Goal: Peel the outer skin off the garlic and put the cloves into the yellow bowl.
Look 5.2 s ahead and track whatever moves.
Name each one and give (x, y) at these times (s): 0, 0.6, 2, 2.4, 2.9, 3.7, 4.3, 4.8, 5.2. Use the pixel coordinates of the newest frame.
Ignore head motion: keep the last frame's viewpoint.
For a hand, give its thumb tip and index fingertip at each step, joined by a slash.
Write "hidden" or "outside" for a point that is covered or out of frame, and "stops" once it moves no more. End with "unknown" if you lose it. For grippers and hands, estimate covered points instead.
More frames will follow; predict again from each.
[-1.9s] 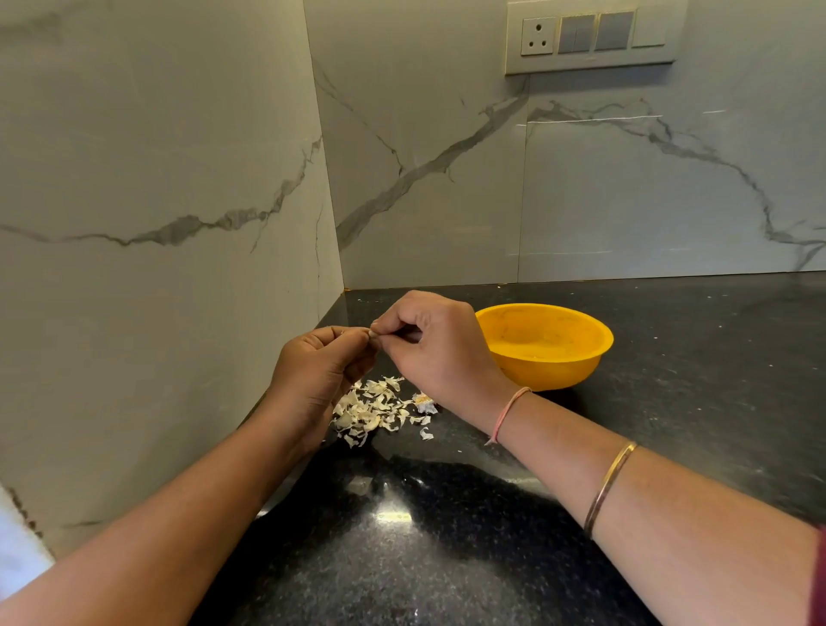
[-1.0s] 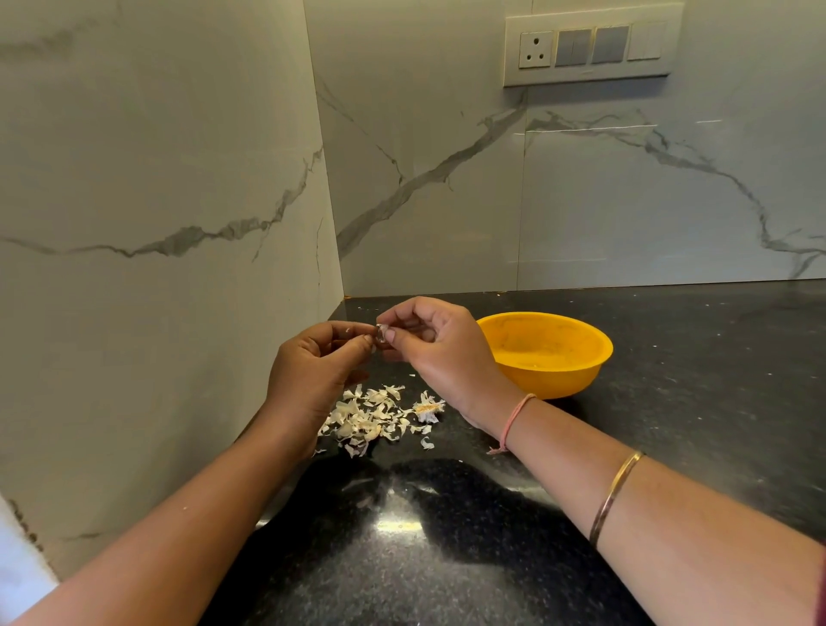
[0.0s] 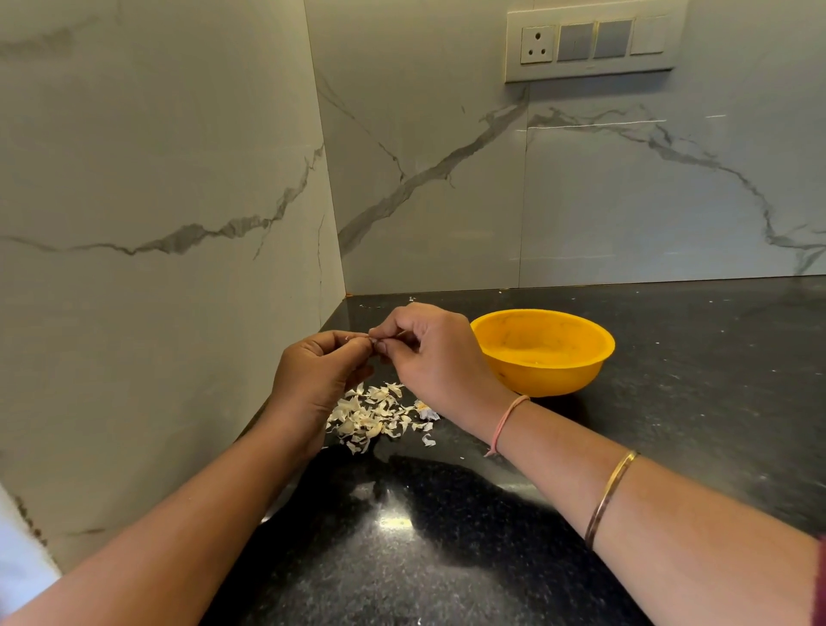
small garlic clove: (373, 341) (396, 324) (379, 340) (376, 342) (364, 337) (381, 334) (373, 344) (382, 337) (382, 337)
left hand: (372, 341)/(376, 342) (358, 324)/(359, 347) (376, 337)/(381, 340) (375, 341)/(381, 345) (357, 336)/(367, 337) (381, 334)/(382, 334) (371, 346)/(378, 348) (376, 340)/(381, 339) (381, 338)/(382, 336)
right hand: (382, 339)/(371, 334) (396, 323)/(386, 316) (385, 341)/(376, 337) (377, 342)/(374, 341) (386, 332)/(377, 317) (388, 336)/(378, 328) (392, 345)/(377, 346) (388, 341)/(378, 331) (387, 341)/(378, 331)

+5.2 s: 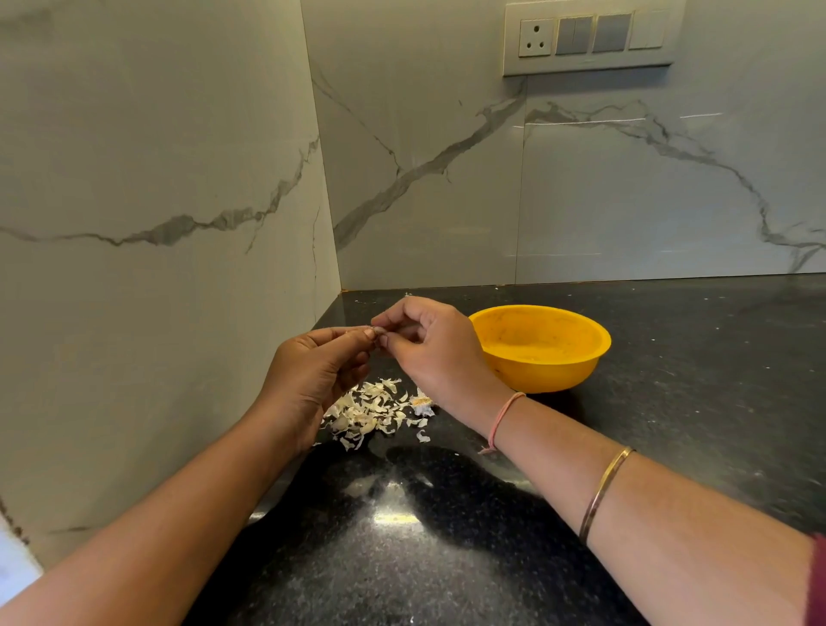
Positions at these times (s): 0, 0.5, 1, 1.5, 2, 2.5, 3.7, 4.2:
left hand: (375, 333)/(377, 332) (369, 335)/(374, 332) (365, 317)/(363, 344) (372, 329)/(376, 327) (370, 336)/(377, 334) (363, 330)/(371, 332) (372, 329)/(373, 322) (373, 338)/(372, 321)

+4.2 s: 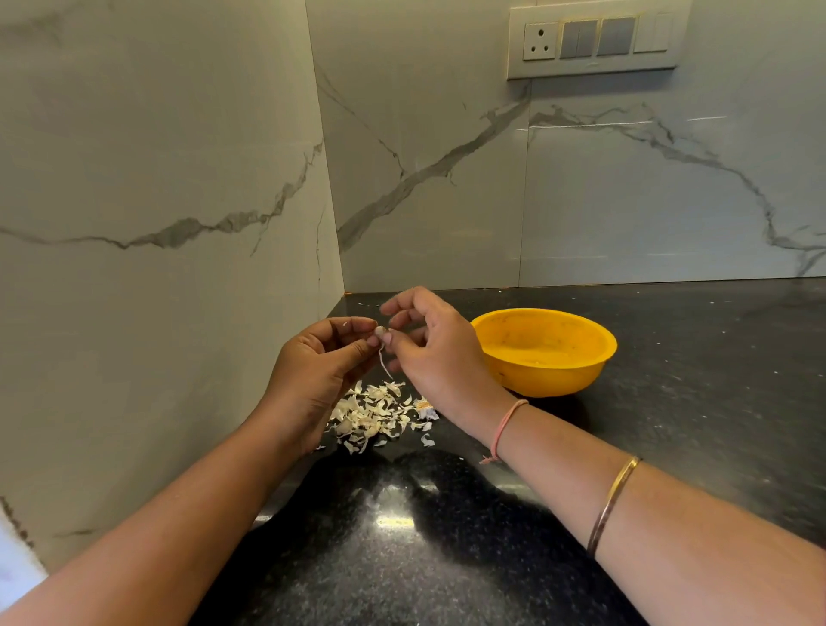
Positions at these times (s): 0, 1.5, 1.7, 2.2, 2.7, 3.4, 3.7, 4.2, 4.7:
small garlic clove: (381, 333) (388, 357) (391, 359) (386, 350) (381, 353) (376, 340) (375, 341) (382, 340) (382, 337)
left hand: (378, 341)/(377, 324) (389, 367)/(391, 379) (387, 371)/(388, 375) (389, 362)/(391, 366) (380, 360)/(372, 386) (367, 343)/(376, 367) (357, 337)/(369, 354) (353, 329)/(360, 342) (375, 336)/(379, 336)
right hand: (378, 330)/(380, 317) (389, 348)/(380, 350) (396, 348)/(388, 356) (384, 334)/(388, 341) (378, 341)/(383, 350) (379, 334)/(378, 336) (379, 338)/(373, 337) (380, 346)/(371, 329) (380, 349)/(375, 332)

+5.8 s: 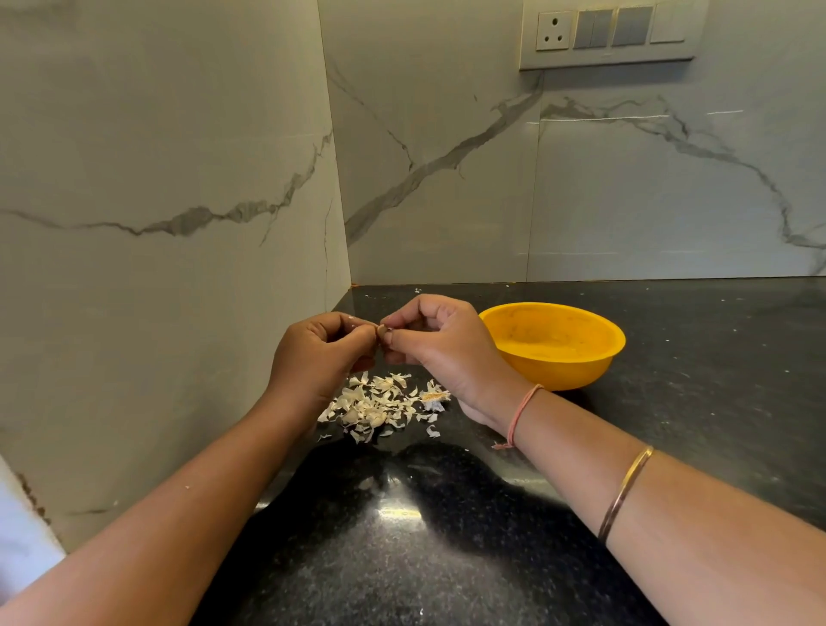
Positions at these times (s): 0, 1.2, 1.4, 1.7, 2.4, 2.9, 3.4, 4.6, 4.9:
left hand: (372, 329)/(381, 333) (375, 332)/(378, 333) (374, 339)/(380, 339) (368, 340)/(374, 342) (381, 333)/(387, 337) (381, 333)/(383, 339) (382, 339)/(387, 344) (359, 324)/(369, 330) (345, 319)/(353, 328)
right hand: (382, 341)/(382, 331) (383, 340)/(384, 328) (384, 336)/(380, 318) (393, 324)/(386, 316) (385, 331)/(384, 321) (381, 331)/(377, 324) (390, 337)/(386, 329) stops

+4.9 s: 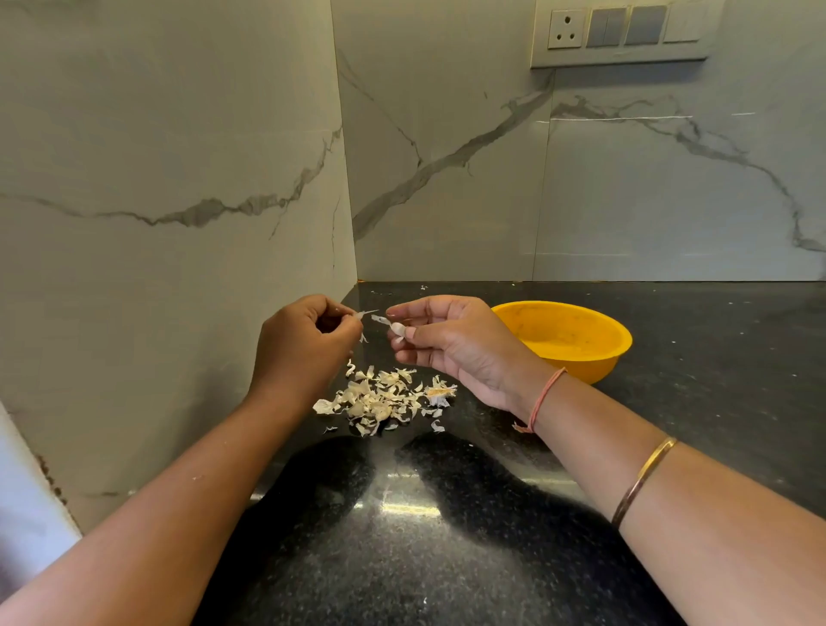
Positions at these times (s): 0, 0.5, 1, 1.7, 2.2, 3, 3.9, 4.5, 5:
left hand: (353, 313)/(360, 323) (376, 329)/(394, 310) (381, 321)/(387, 323) (374, 329)/(386, 323) (387, 327)/(395, 331) (390, 329)/(396, 331) (391, 327)/(396, 324) stops

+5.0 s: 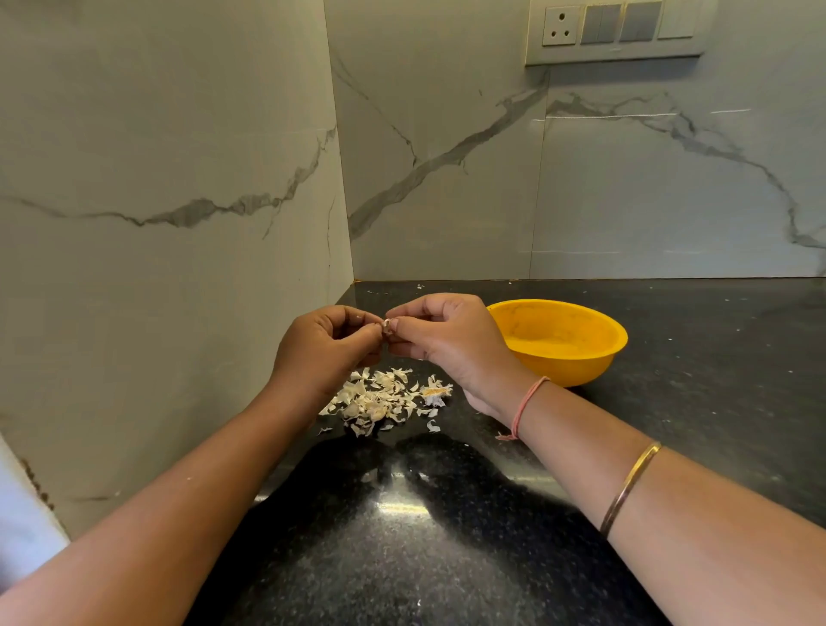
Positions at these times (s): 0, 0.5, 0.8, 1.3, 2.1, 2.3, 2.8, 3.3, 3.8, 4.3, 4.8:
left hand: (380, 325)/(386, 326) (364, 310)/(365, 333) (376, 325)/(384, 319) (386, 322)/(392, 320) (384, 325)/(392, 322) (383, 326)/(389, 325) (383, 323)/(389, 321) (384, 326)/(391, 326) (361, 309)/(371, 327) (375, 320)/(385, 321) (383, 328)/(389, 333)
right hand: (388, 327)/(384, 319) (396, 332)/(389, 315) (397, 322)/(394, 305) (390, 330)/(386, 316) (390, 330)/(387, 320) (389, 333)/(385, 322) (389, 328)/(382, 318) (387, 327)/(384, 322) (394, 331)/(383, 320) (395, 330)/(386, 315) (393, 333)/(381, 322)

